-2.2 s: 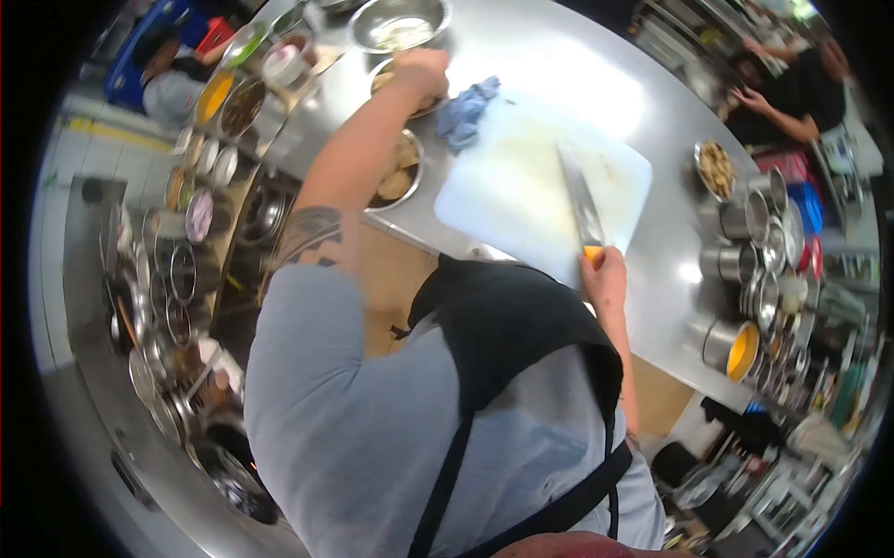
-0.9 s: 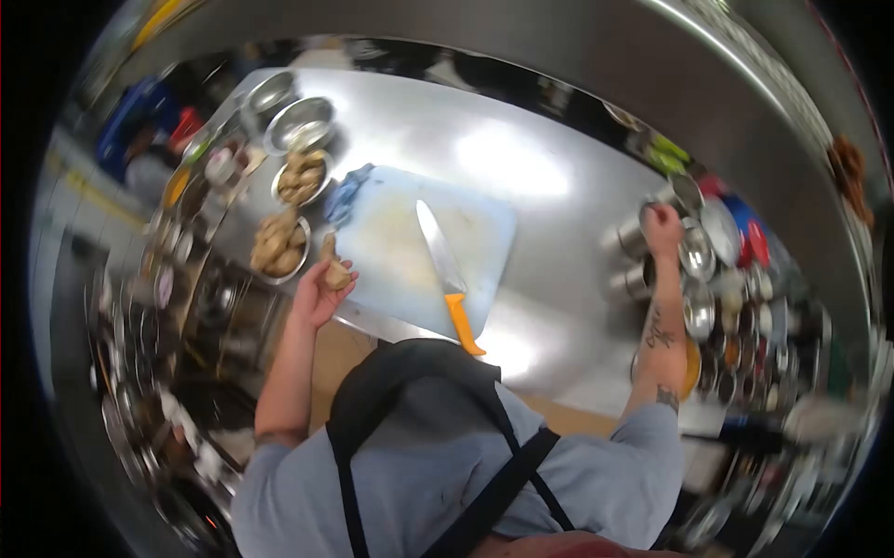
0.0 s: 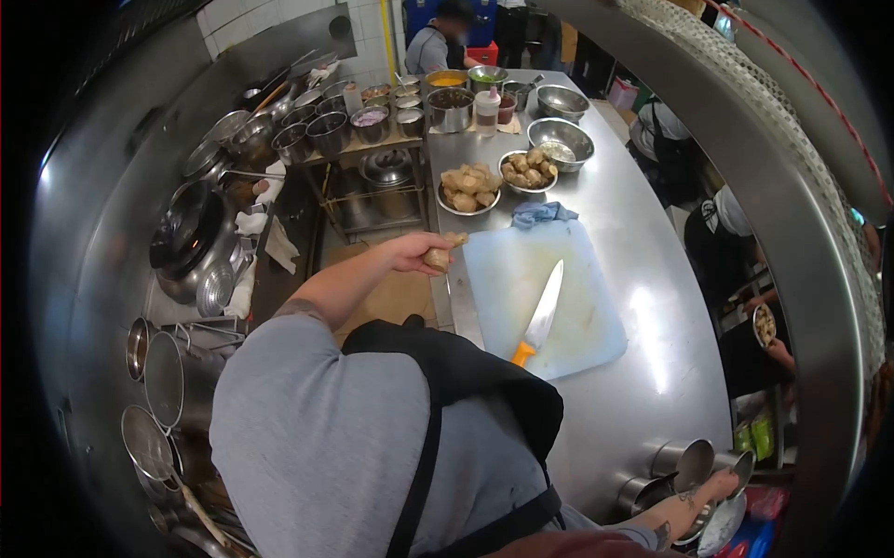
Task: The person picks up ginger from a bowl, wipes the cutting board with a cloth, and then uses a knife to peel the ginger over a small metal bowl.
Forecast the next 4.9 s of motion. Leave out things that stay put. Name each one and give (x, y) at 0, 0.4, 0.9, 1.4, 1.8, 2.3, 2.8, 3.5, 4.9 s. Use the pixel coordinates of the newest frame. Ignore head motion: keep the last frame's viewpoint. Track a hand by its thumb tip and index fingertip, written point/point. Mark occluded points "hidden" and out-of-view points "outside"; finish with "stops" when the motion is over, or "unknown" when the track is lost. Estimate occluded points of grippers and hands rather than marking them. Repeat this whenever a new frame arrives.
knobby piece of ginger root: (441, 252) (460, 255) (507, 209) (518, 219) (515, 237) (511, 247) (505, 245) (513, 240) (506, 242)
chef's knife with orange handle: (539, 319) (539, 319) (539, 319) (539, 333) (543, 349) (548, 337) (527, 320) (519, 324) (510, 338)
small steel pot with food scraps: (733, 467) (756, 431) (517, 275) (522, 288) stops
left hand: (448, 241)/(451, 245) (467, 251)/(474, 253) (498, 207)/(524, 208) (503, 226)/(536, 218) (499, 239)/(528, 240) (501, 254)/(527, 249) (516, 247)/(529, 248) (516, 252)/(527, 245) (515, 259)/(510, 252)
right hand: (730, 468)/(733, 471) (746, 437)/(748, 445) (493, 300)/(505, 297) (518, 329)/(533, 332) (515, 358)/(533, 361) (506, 351)/(534, 348) (500, 342)/(529, 338) (499, 348)/(528, 342) (484, 361)/(508, 359)

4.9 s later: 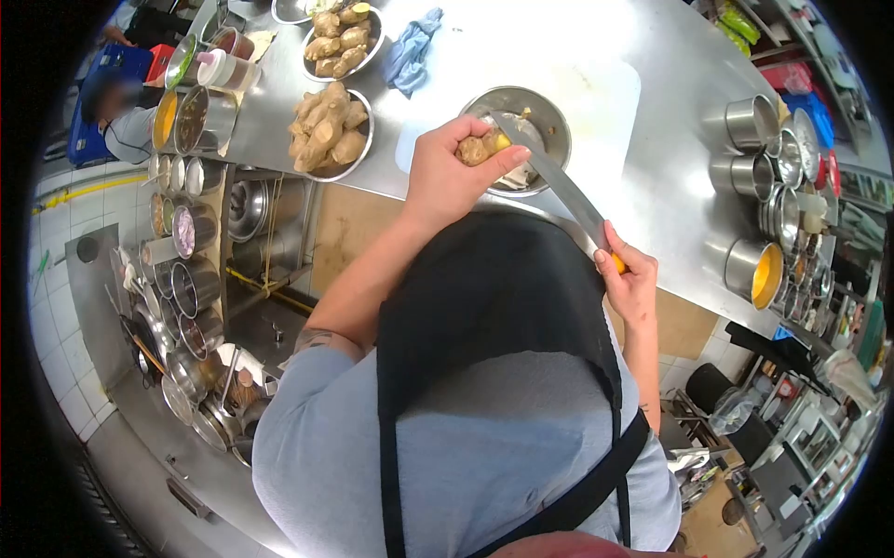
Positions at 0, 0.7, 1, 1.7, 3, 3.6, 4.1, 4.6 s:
knobby piece of ginger root: (482, 146) (478, 167) (473, 149) (470, 145) (489, 172) (490, 166) (509, 177) (535, 148)
chef's knife with orange handle: (567, 191) (563, 188) (568, 196) (574, 193) (581, 187) (573, 209) (587, 178) (481, 184)
left hand: (522, 153)/(499, 148) (478, 130)/(490, 104) (504, 184)/(492, 94) (503, 186)/(487, 101) (516, 203)/(493, 141) (511, 190)/(493, 146) (518, 218)/(518, 168) (498, 137)/(548, 148)
right hand: (596, 251)/(607, 223) (597, 247)/(613, 216) (604, 255)/(617, 221) (620, 254)/(631, 225) (619, 245)/(633, 216) (611, 259)/(624, 229) (610, 241)/(623, 215) (547, 240)/(562, 180)

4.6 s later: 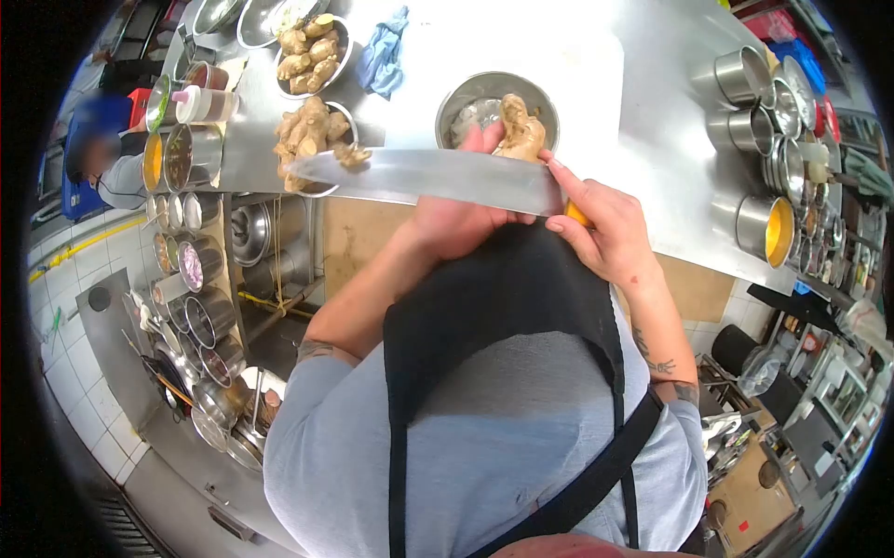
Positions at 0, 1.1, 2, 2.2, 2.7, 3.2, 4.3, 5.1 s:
knobby piece of ginger root: (518, 133) (499, 199) (515, 167) (519, 183) (526, 201) (526, 213) (476, 133) (513, 203)
chef's knife with orange handle: (468, 179) (510, 162) (582, 123) (586, 133) (589, 139) (570, 155) (548, 86) (537, 136)
left hand: (477, 127)/(532, 131) (486, 163)/(522, 167) (522, 195)/(533, 154) (525, 210)/(538, 168) (531, 229)/(544, 191) (530, 245)/(542, 208) (493, 157)/(483, 125) (522, 223)/(522, 191)
right hand: (545, 226)/(551, 162) (563, 195)/(575, 140) (574, 168)/(573, 165) (579, 174)/(574, 162) (585, 185)/(576, 163) (571, 197)/(570, 177) (542, 109)/(545, 111) (545, 164)/(549, 167)

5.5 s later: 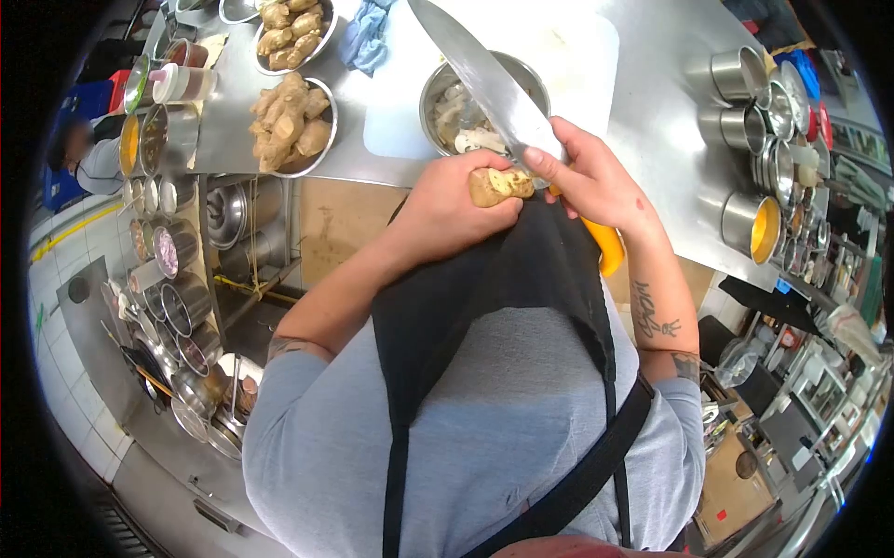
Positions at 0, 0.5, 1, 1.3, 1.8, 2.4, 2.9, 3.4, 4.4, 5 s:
knobby piece of ginger root: (500, 184) (479, 131) (444, 112) (464, 142) (490, 148) (517, 173) (525, 229) (522, 238) (468, 128) (485, 136)
chef's knife with orange handle: (521, 121) (505, 69) (530, 57) (517, 72) (554, 75) (588, 96) (568, 145) (534, 164) (539, 61) (537, 76)
left hand: (513, 205)/(508, 176) (496, 148)/(469, 119) (416, 95)/(429, 88) (418, 121)/(468, 110) (469, 145)/(497, 116) (536, 209)/(522, 162) (538, 262)/(525, 225) (534, 263)/(516, 232) (486, 153)/(460, 114) (506, 173)/(479, 121)
right hand: (524, 155)/(533, 152) (505, 123)/(522, 98) (519, 98)/(545, 81) (521, 112)/(545, 102) (561, 96)/(540, 100) (595, 117)/(565, 115) (580, 179)/(561, 177) (551, 205)/(559, 210) (523, 94)/(540, 86) (540, 89)/(531, 96)

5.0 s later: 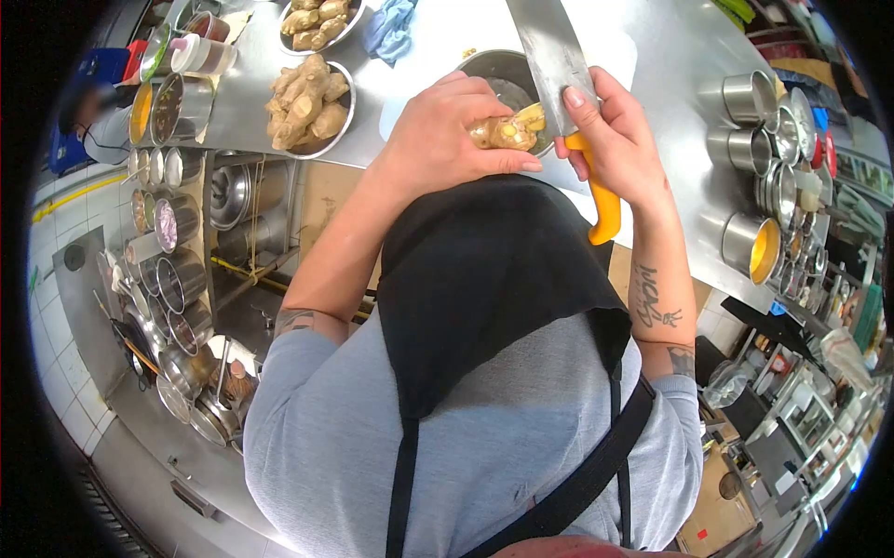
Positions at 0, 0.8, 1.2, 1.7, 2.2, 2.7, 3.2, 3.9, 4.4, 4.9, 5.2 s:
knobby piece of ginger root: (507, 130) (508, 134) (484, 115) (508, 116) (512, 114) (519, 122) (490, 116) (514, 146) (529, 191) (527, 177) (527, 177)
chef's knife with orange handle: (563, 75) (541, 81) (578, 60) (571, 76) (574, 77) (565, 75) (576, 69) (592, 88) (581, 106) (588, 100) (577, 101)
left hand: (524, 166)/(502, 115) (524, 162)/(495, 121) (466, 90)/(506, 97) (508, 109)/(527, 104) (524, 102)/(534, 114) (547, 141)/(534, 124) (467, 66)/(518, 97) (488, 86)/(557, 128) (532, 141)/(559, 173) (525, 130)/(546, 161) (524, 132)/(553, 158)
right hand: (566, 88)/(555, 95) (524, 125)/(544, 109) (547, 106)/(564, 84) (570, 90)/(567, 90) (570, 88)/(572, 97) (549, 97)/(565, 99) (563, 86)/(565, 83) (584, 102)/(569, 85) (576, 124)/(568, 107) (584, 121)/(576, 107) (576, 125)/(570, 111)

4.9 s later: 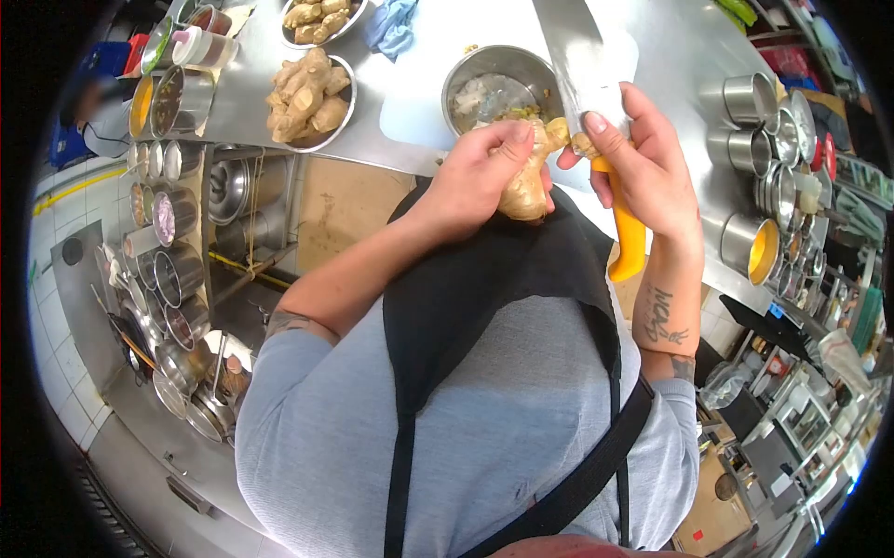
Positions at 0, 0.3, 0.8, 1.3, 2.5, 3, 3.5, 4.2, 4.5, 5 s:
knobby piece of ginger root: (528, 170) (528, 171) (528, 160) (473, 92) (512, 124) (480, 89) (483, 91) (493, 90) (482, 91) (525, 104)
chef's knife with orange handle: (590, 95) (579, 96) (558, 84) (561, 35) (548, 55) (566, 52) (533, 87) (479, 113) (522, 99) (456, 123)
left hand: (527, 123)/(547, 155) (526, 125)/(554, 153) (536, 127)/(539, 144) (449, 55)/(486, 69) (503, 74)/(529, 94) (481, 93)/(490, 63) (495, 104)/(502, 80) (501, 139)/(505, 90) (449, 59)/(516, 58) (479, 70)/(528, 82)
right hand: (586, 115)/(577, 102) (577, 119)/(572, 105) (551, 113)/(560, 105) (539, 70)/(558, 60) (528, 88)/(541, 72) (563, 78)/(563, 79) (560, 142)/(555, 101) (547, 190)/(551, 133) (558, 184)/(570, 125) (528, 192)/(551, 123)

